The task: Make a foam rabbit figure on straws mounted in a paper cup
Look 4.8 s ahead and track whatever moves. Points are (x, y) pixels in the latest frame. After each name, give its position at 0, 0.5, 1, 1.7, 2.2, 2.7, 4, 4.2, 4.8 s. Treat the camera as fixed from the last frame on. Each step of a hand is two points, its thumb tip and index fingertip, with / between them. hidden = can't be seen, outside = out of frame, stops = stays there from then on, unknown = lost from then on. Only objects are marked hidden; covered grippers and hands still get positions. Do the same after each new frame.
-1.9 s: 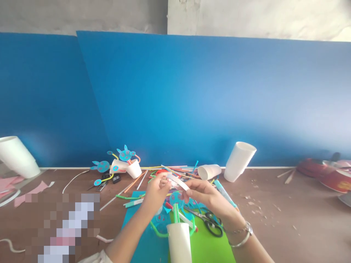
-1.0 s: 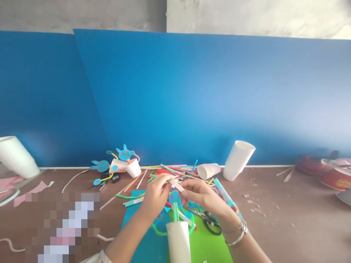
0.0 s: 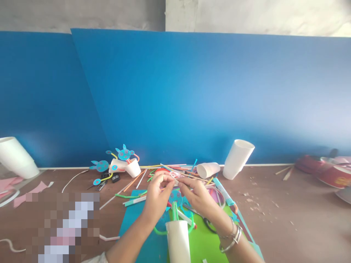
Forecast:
white paper cup with green straws: (178, 241) (178, 241) (178, 241) (178, 241) (179, 243) (179, 243) (178, 244) (173, 232) (174, 220)
short strip of white tape: (177, 180) (176, 181) (173, 182) (177, 199) (176, 204) hidden (178, 201) (181, 190) hidden
left hand: (173, 181)/(174, 184) (174, 182)/(175, 187) (172, 181)/(171, 183) (169, 197)/(172, 186) (172, 204)/(176, 191) (177, 207)/(176, 190) (179, 201)/(181, 180) (179, 195)/(178, 195) (186, 196)/(177, 192)
right hand: (178, 183)/(171, 187) (178, 184)/(174, 194) (198, 186)/(193, 187) (180, 199)/(182, 203) (181, 204)/(185, 205) (179, 205)/(185, 206) (180, 204)/(179, 202) (181, 192)/(181, 193) (178, 184)/(181, 190)

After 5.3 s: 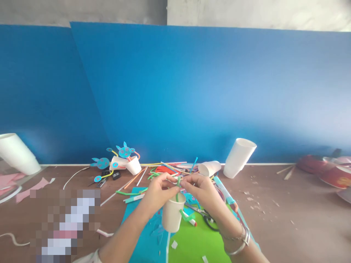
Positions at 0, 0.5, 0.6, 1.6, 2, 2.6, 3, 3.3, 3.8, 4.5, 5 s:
white paper cup with green straws: (173, 213) (169, 214) (168, 214) (168, 218) (172, 225) (173, 223) (174, 225) (171, 219) (160, 205) (170, 218) (172, 220)
left hand: (182, 189)/(177, 184) (177, 191)/(178, 187) (177, 191)/(178, 188) (176, 192)/(178, 188) (179, 193)/(178, 188) (179, 192)/(178, 189) (180, 194)/(180, 189) (179, 188)/(173, 187) (165, 184)/(161, 181) (177, 192)/(175, 188) (179, 192)/(178, 186)
right hand: (180, 181)/(181, 188) (180, 183)/(181, 192) (180, 184)/(180, 192) (181, 185)/(181, 193) (184, 189)/(183, 191) (182, 187)/(180, 191) (184, 190)/(183, 192) (190, 179)/(190, 183) (181, 192)/(181, 192) (186, 171)/(187, 177) (183, 173)/(186, 179)

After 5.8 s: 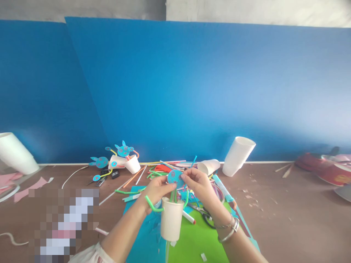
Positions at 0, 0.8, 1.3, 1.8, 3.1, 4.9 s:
white paper cup with green straws: (172, 220) (174, 212) (175, 214) (170, 193) (170, 195) (153, 206)
round blue foam rabbit face: (175, 178) (173, 174) (167, 174) (156, 167) (156, 167) (154, 171)
left hand: (181, 185)/(180, 182) (178, 181)/(179, 178) (176, 180)/(176, 177) (164, 170)/(163, 170) (166, 168)/(166, 170) (157, 175)/(154, 170)
right hand: (180, 174)/(183, 179) (177, 178)/(180, 184) (179, 177)/(177, 171) unknown

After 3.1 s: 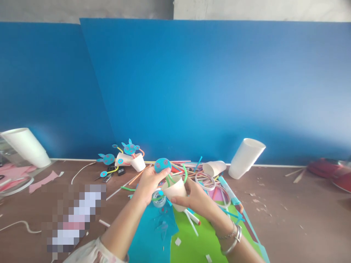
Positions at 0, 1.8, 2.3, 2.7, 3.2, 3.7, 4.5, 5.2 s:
white paper cup with green straws: (177, 194) (160, 204) (166, 213) (173, 221) stops
round blue foam rabbit face: (163, 166) (161, 170) (168, 177) (173, 187) stops
blue foam rabbit ear: (164, 232) (164, 232) (173, 203) (180, 183) (177, 181) hidden hidden hidden
left hand: (173, 167)/(172, 170) (163, 174)/(160, 169) (170, 181)/(166, 174) (176, 189)/(179, 175) (176, 181)/(180, 177) (181, 185)/(188, 172) (184, 179)/(181, 182) (174, 171)/(172, 175)
right hand: (171, 200)/(173, 181) (170, 233)/(164, 231) (191, 195)/(187, 195) (181, 189)/(182, 183) (212, 189)/(205, 188) (188, 182)/(192, 186) (187, 182)/(185, 188) (192, 175)/(192, 182)

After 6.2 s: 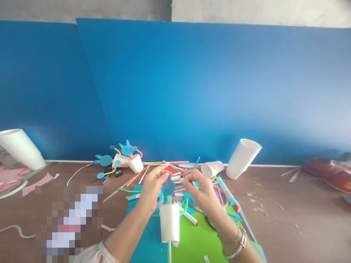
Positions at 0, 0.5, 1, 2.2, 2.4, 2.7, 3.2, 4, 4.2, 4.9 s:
blue foam rabbit ear: hidden hidden hidden hidden hidden hidden (173, 174) (178, 178) stops
left hand: (171, 172)/(169, 164) (176, 177)/(174, 167) (178, 178)/(177, 170) (178, 178)/(177, 170) (180, 179)/(177, 170) (179, 178)/(177, 169) (177, 174)/(173, 184) (179, 180)/(178, 189) (180, 181)/(178, 190) (180, 181)/(177, 192)
right hand: (183, 180)/(184, 185) (176, 189)/(178, 193) (178, 190)/(178, 194) (176, 190)/(180, 193) (175, 190)/(177, 188) (177, 188)/(182, 194) (181, 180)/(181, 175) (180, 183)/(180, 190) (181, 183)/(181, 192) (180, 185)/(181, 194)

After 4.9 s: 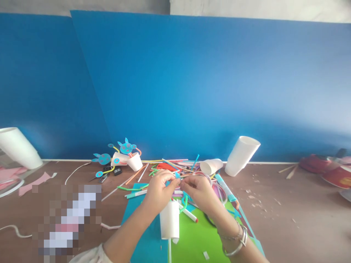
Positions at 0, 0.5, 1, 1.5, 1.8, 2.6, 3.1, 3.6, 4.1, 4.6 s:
white paper cup with green straws: (169, 220) (169, 220) (169, 220) (169, 220) (169, 220) (169, 220) (169, 220) (171, 222) (184, 237) (184, 238)
round blue foam rabbit face: (169, 186) (169, 186) (169, 186) (169, 186) (169, 186) (169, 186) (169, 186) (170, 186) (184, 192) (185, 192)
blue foam rabbit ear: (177, 176) (177, 176) (176, 176) (176, 176) (176, 176) (173, 174) (176, 178) (184, 174) (182, 177) (181, 177)
left hand: (180, 178)/(177, 189) (178, 179)/(177, 189) (178, 178)/(176, 187) (177, 178)/(175, 187) (177, 180)/(175, 188) (175, 176)/(170, 184) (177, 184)/(174, 188) (165, 188)/(166, 176) (179, 195)/(179, 175) (179, 195)/(180, 175)
right hand: (179, 182)/(181, 191) (179, 183)/(181, 192) (180, 183)/(181, 190) (179, 182)/(179, 190) (180, 184)/(181, 192) (196, 188)/(190, 191) (180, 179)/(179, 183) (185, 173)/(186, 177) (182, 174)/(184, 179) (181, 175)/(184, 181)

